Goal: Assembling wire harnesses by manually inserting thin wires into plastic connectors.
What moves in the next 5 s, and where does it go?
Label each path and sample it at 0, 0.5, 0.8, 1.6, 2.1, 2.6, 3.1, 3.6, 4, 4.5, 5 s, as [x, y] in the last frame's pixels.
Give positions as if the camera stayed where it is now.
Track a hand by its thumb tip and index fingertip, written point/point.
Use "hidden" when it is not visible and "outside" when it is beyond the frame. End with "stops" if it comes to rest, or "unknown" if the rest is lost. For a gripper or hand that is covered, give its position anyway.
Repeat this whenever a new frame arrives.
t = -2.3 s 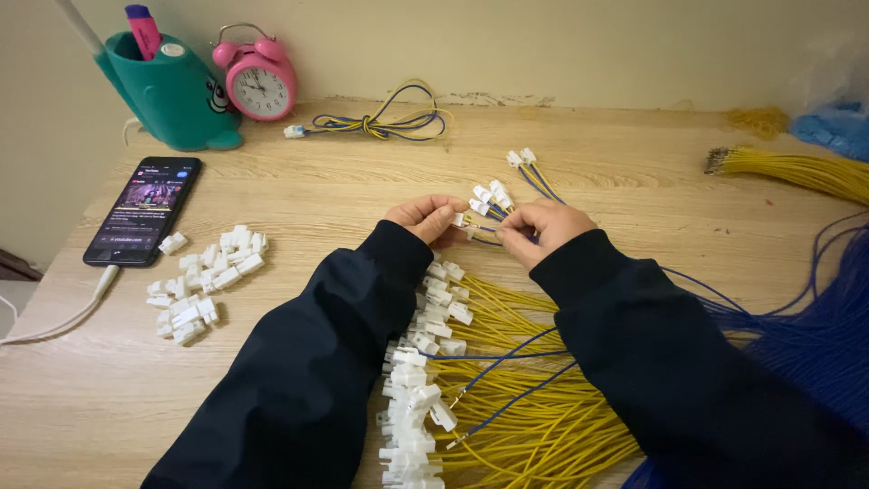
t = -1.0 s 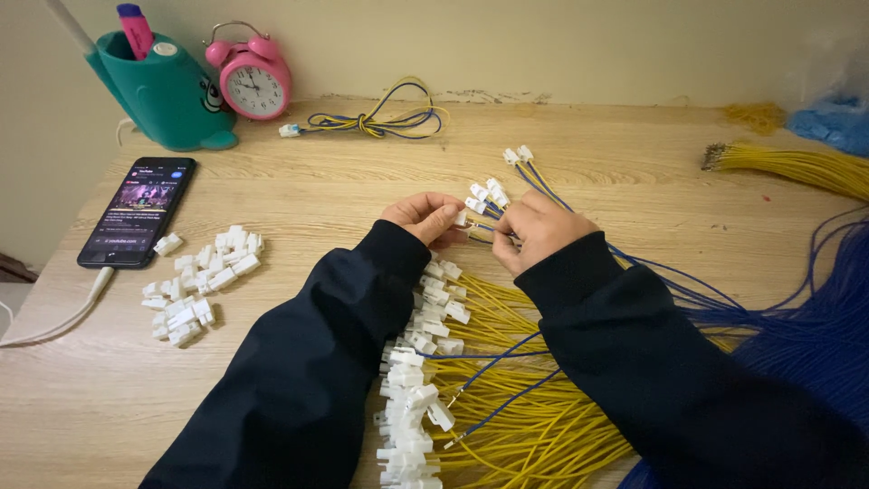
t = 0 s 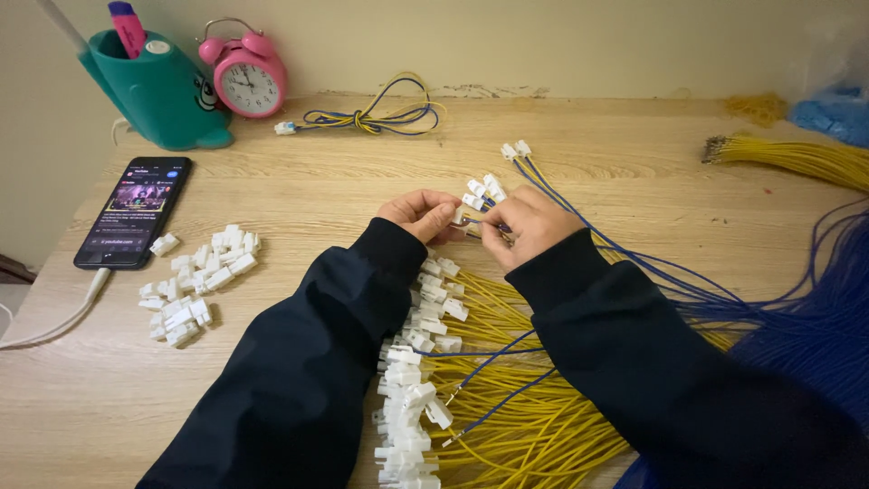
blue wire with metal terminal: [477, 221] [474, 219] [470, 220] [474, 223] [472, 221] [474, 222] [476, 220] [482, 234] [482, 234] [482, 234] [524, 203]
right hand: [485, 220]/[491, 228] [481, 220]/[485, 224] [474, 221]/[481, 227] [478, 219]/[486, 227] [476, 221]/[484, 228] [476, 221]/[478, 223] [482, 216]/[480, 214] [474, 267]/[482, 258] [475, 282]/[488, 274] [479, 278]/[489, 270] [494, 252]/[498, 245]

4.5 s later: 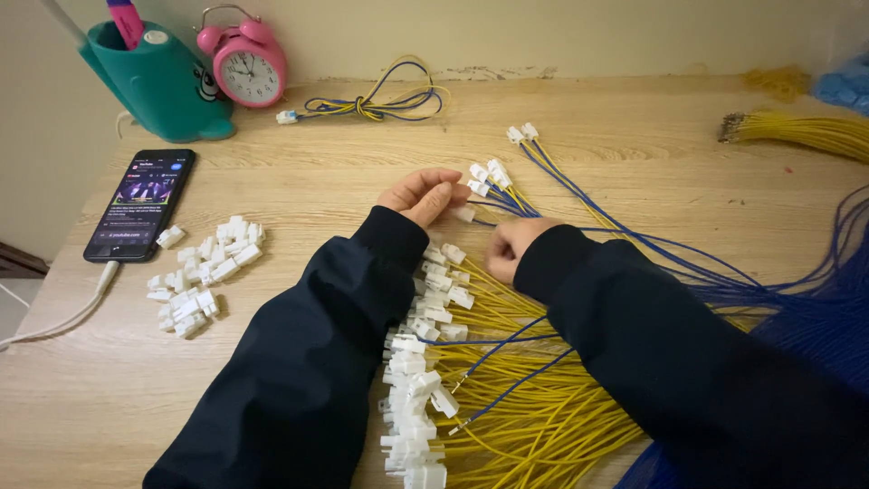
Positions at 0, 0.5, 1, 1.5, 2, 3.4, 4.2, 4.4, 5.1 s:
white connector with yellow wire: [466, 213] [466, 213] [554, 146] [482, 190] stops
blue wire with metal terminal: [487, 223] [531, 188] [568, 159] [498, 200] [498, 200] [498, 200] [498, 200] [498, 200] hidden
blue wire with metal terminal: [471, 371] [471, 371] [471, 371] [474, 369] [490, 262] [486, 216] [492, 209] [491, 211] [485, 212]
bunch of blue-yellow wires with connectors: [489, 175] [489, 175] [572, 133] [500, 163] stops
right hand: [487, 265]/[496, 257] [501, 238]/[506, 231] [550, 167]/[551, 182] [497, 370]/[490, 355] [497, 264]/[491, 258] [495, 216]/[497, 220] [503, 206]/[504, 217] [504, 207]/[503, 218] [493, 204]/[492, 218]

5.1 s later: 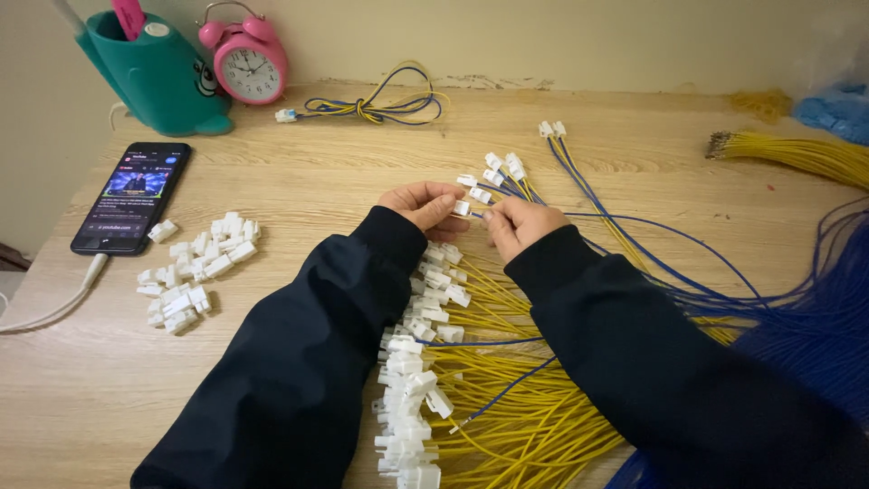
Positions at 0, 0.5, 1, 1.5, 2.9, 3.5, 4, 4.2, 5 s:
left hand: [455, 198]/[459, 194] [454, 198]/[458, 193] [453, 197]/[456, 192] [461, 206]/[459, 193] [463, 214]/[464, 202] [462, 207]/[462, 193] [452, 206]/[456, 179] [450, 203]/[453, 177] [448, 195]/[457, 187]
right hand: [490, 209]/[488, 222] [488, 212]/[486, 219] [486, 215]/[485, 224] [487, 215]/[489, 223] [480, 224]/[483, 228] [484, 215]/[481, 207] [483, 258]/[495, 256] [486, 250]/[498, 248] [502, 238]/[506, 231]

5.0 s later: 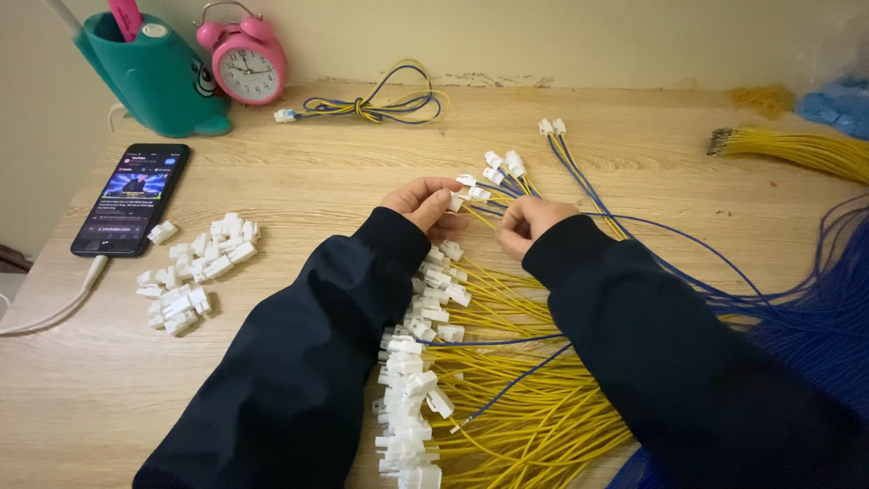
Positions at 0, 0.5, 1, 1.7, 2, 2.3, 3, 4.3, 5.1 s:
blue wire with metal terminal: [474, 416] [474, 416] [489, 391] [490, 221] [488, 222] [489, 218] [490, 222] [482, 220] [479, 218]
right hand: [503, 237]/[506, 230] [500, 391]/[500, 369] [499, 395]/[503, 379] [494, 223]/[495, 228] [494, 226]/[494, 229] [490, 228]/[493, 216] [495, 228]/[496, 229] [489, 221]/[491, 228] [481, 220]/[486, 228]

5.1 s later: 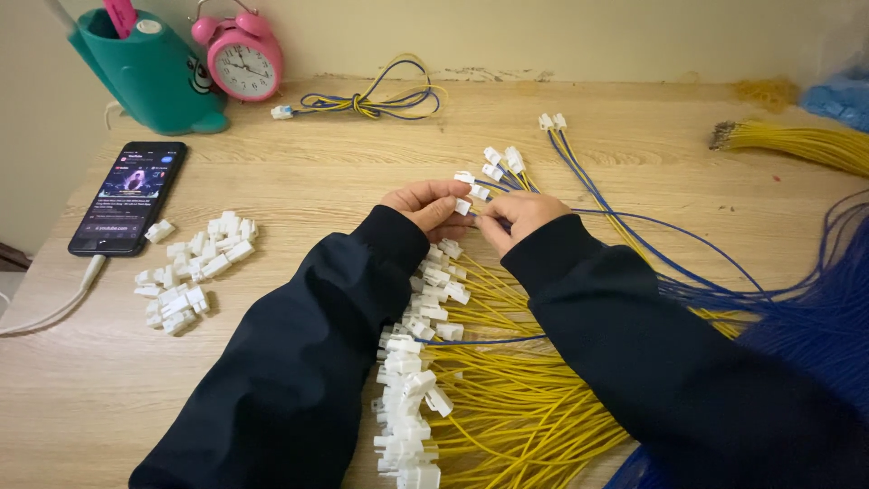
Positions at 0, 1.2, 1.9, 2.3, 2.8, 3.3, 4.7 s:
white connector with yellow wire: hidden [454, 250] [463, 238] [457, 231] [466, 214] stops
blue wire with metal terminal: [447, 342] [447, 342] [447, 342] [447, 342] [447, 342] [447, 342] [493, 218]
left hand: [458, 202]/[467, 191] [457, 204]/[457, 180] [459, 219]/[481, 212] [453, 205]/[465, 190] [460, 203]/[467, 193] stops
right hand: [481, 217]/[486, 225] [482, 271]/[489, 261] [492, 255]/[503, 247] [495, 242]/[498, 235] [505, 228]/[505, 222] [507, 221]/[507, 214] [502, 224]/[501, 222]

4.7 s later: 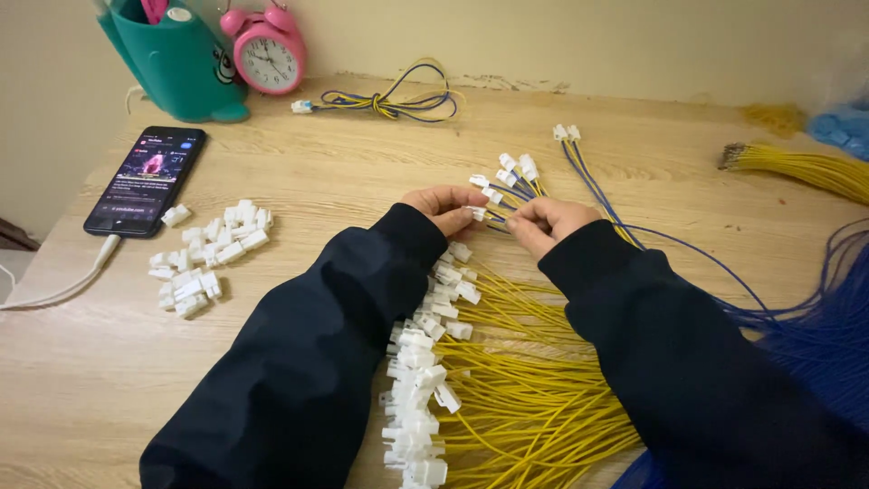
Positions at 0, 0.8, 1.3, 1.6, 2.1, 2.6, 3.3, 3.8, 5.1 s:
white connector with yellow wire: [477, 213] [478, 213] [478, 213] [479, 213] [477, 214] [476, 215] [477, 214] [478, 207] [491, 191]
blue wire with metal terminal: [506, 221] [511, 221] [508, 225] [507, 225] [504, 222] [495, 221] [492, 220] [493, 216] [510, 204]
right hand: [514, 228]/[513, 226] [517, 228]/[520, 229] [514, 234]/[527, 237] [510, 234]/[524, 238] [506, 232]/[520, 234] [502, 225]/[509, 231] [495, 224]/[498, 228] [503, 229]/[498, 222] outside

